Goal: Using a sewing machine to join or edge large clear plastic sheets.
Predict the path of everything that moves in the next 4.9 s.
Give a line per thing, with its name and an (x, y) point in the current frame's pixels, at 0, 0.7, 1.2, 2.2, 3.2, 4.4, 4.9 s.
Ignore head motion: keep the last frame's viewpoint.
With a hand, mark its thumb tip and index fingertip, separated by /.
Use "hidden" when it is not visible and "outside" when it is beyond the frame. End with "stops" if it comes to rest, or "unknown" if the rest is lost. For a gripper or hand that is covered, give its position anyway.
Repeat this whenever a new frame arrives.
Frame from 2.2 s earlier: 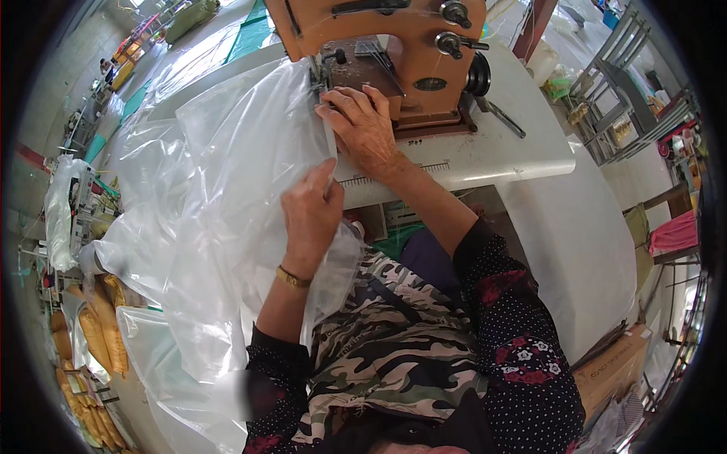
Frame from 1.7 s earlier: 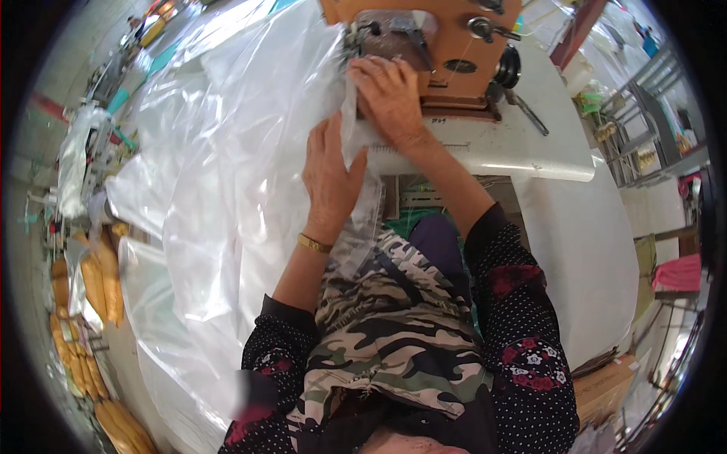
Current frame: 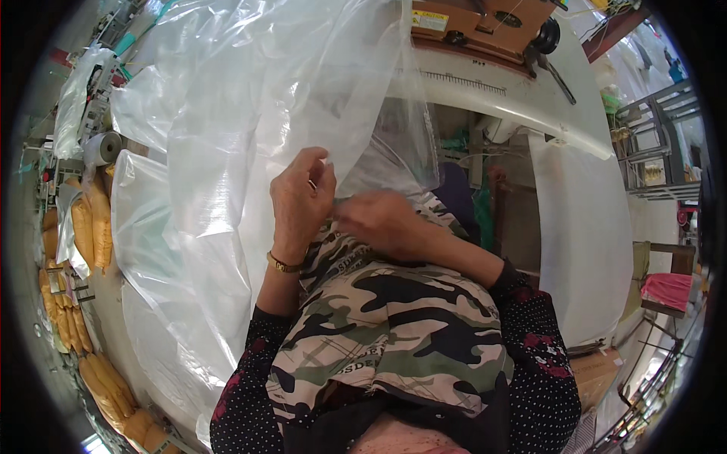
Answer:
large clear plastic sheet: (256, 148) (243, 164) (244, 153) (237, 151) (228, 191) (251, 118) (255, 78)
left hand: (329, 165)/(323, 161) (351, 180)/(353, 176) (344, 177)/(346, 182) (346, 181)/(347, 176) (348, 165)/(346, 138) (388, 161)/(391, 148) (394, 72)/(394, 71)
right hand: (347, 228)/(345, 213) (352, 216)/(360, 212) (339, 231)/(346, 221) (372, 122)/(374, 121) (377, 134)/(372, 129) (393, 52)/(393, 61) (400, 23)/(394, 39)

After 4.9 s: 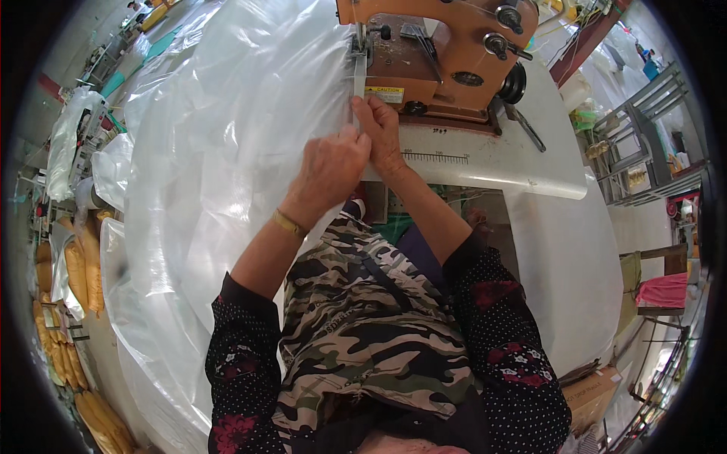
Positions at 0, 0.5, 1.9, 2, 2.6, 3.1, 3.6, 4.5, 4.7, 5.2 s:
large clear plastic sheet: (222, 170) (209, 216) (196, 269) (195, 275) (201, 278) (198, 275) (185, 220) (213, 243) (212, 261) (213, 278)
left hand: (353, 153)/(353, 152) (316, 183)/(299, 154) (288, 250)/(284, 248) (296, 257)/(295, 257) (294, 258)/(300, 251) (291, 260)/(299, 254) (229, 223)/(229, 224) (327, 244)/(327, 244) (333, 249)/(334, 252) (335, 254)/(318, 234)
right hand: (356, 98)/(352, 115) (374, 110)/(365, 116) (321, 258)/(316, 253) (318, 259)/(311, 255) (313, 265)/(302, 259) (308, 268)/(299, 260) (310, 174)/(334, 142) (348, 240)/(349, 234) (345, 232)/(336, 232) (344, 241)/(334, 240)

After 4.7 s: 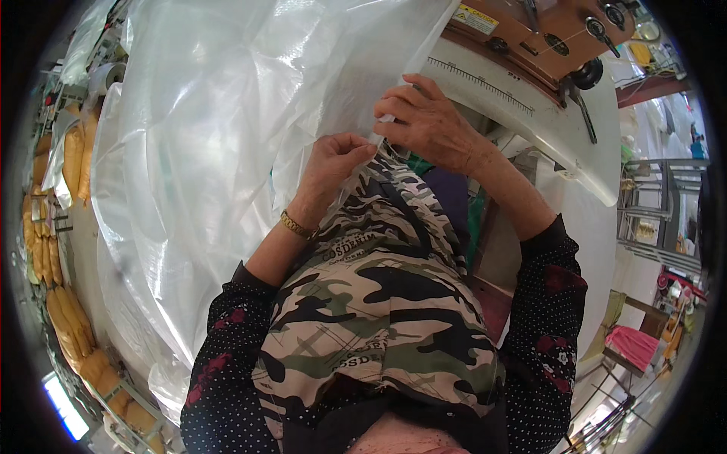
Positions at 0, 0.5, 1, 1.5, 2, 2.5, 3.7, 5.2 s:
large clear plastic sheet: (233, 125) (228, 143) (229, 147) (230, 145) (235, 106) (271, 45) (241, 56) (230, 40)
left hand: (373, 148)/(372, 153) (379, 150)/(372, 119) (360, 149)/(369, 124) (371, 138)/(380, 108) (373, 141)/(386, 118) (395, 140)/(408, 122) (437, 53)/(435, 50) outside
right hand: (397, 130)/(388, 127) (392, 141)/(383, 135) (397, 106)/(396, 96) (402, 88)/(411, 76) (435, 31)/(445, 18) (450, 21)/(455, 7) (467, 20)/(467, 1) (505, 58)/(513, 41)

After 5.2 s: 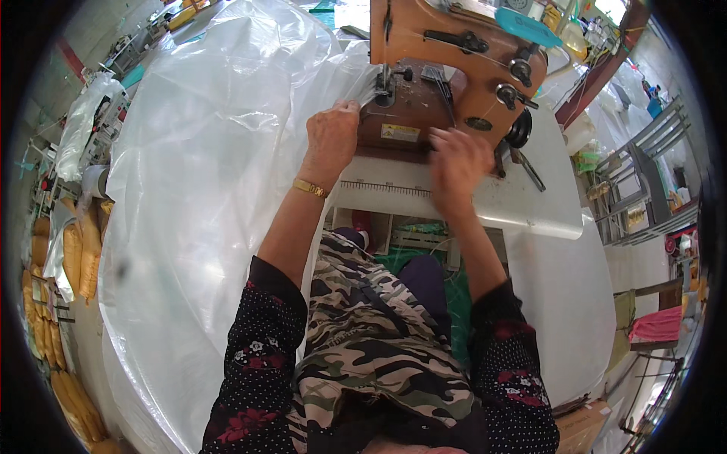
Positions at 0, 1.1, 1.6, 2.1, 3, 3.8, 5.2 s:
large clear plastic sheet: (204, 193) (201, 205) (198, 198) (200, 196) (206, 242) (205, 213) hidden
dark metal thread snips: (532, 174) (492, 194) (361, 84) (489, 160) (543, 175) stops
left hand: (348, 119)/(352, 114) (305, 123)/(305, 122) (311, 127)/(306, 119) (301, 121)/(299, 135) (303, 295)/(297, 277) (228, 321)/(232, 311) outside
right hand: (436, 155)/(437, 138) (499, 202)/(502, 190) (372, 97)/(375, 85) (479, 164)/(488, 146) (291, 195)/(301, 163) (301, 135)/(306, 123) (302, 207)/(293, 203)

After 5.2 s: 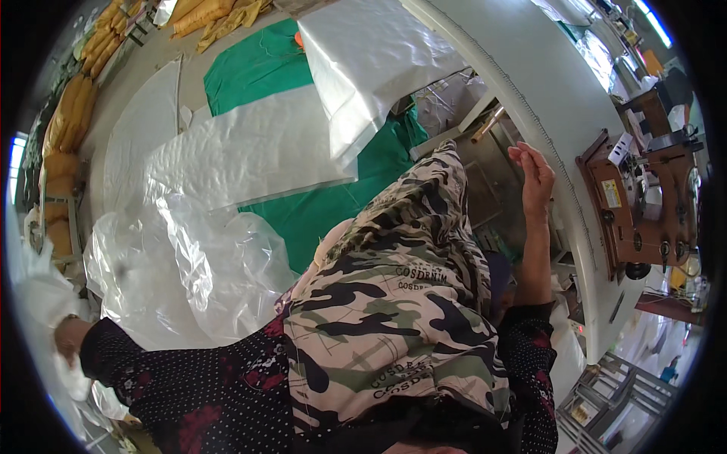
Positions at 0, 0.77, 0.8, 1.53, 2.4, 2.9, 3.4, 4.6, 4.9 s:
folded clear plastic sheet: (568, 363) (568, 363) (568, 363) (568, 363) (516, 406) (514, 406) (511, 406) (537, 394) (547, 387)
left hand: (115, 221)/(116, 221) (369, 99)/(365, 84) (369, 99)/(367, 80) (438, 160)/(438, 152) (473, 204)/(473, 197) (477, 208)/(474, 201) (477, 210)/(474, 204) (521, 354)/(518, 354) (521, 350)/(516, 352)
right hand: (525, 152)/(518, 142) (538, 149)/(550, 137) (536, 149)/(551, 138) (518, 277)/(532, 272) (497, 390)/(496, 390) (501, 389)/(504, 388) (503, 389)/(503, 387) (533, 365)/(532, 358) (531, 362)/(531, 349)

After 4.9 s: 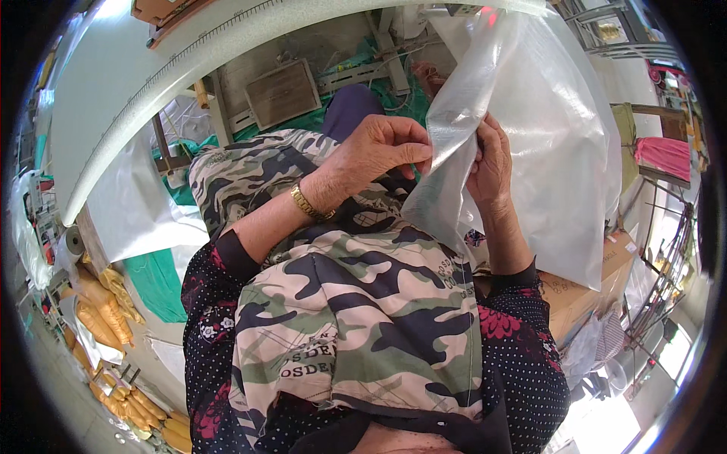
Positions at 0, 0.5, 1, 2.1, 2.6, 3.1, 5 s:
folded clear plastic sheet: (517, 153) (504, 147) (500, 151) (389, 172) (362, 176) (457, 104) (458, 204)
left hand: (431, 149)/(434, 154) (425, 142)/(428, 140) (404, 136)/(387, 136) (123, 206)/(126, 203) (97, 216)/(98, 214) (387, 166)/(396, 151) (372, 149)/(375, 147)
right hand: (476, 120)/(453, 111) (443, 135)/(431, 138) (392, 153)/(406, 148) (568, 110)/(550, 77) (621, 201)/(624, 204) (482, 134)/(498, 80) (523, 128)/(521, 124)

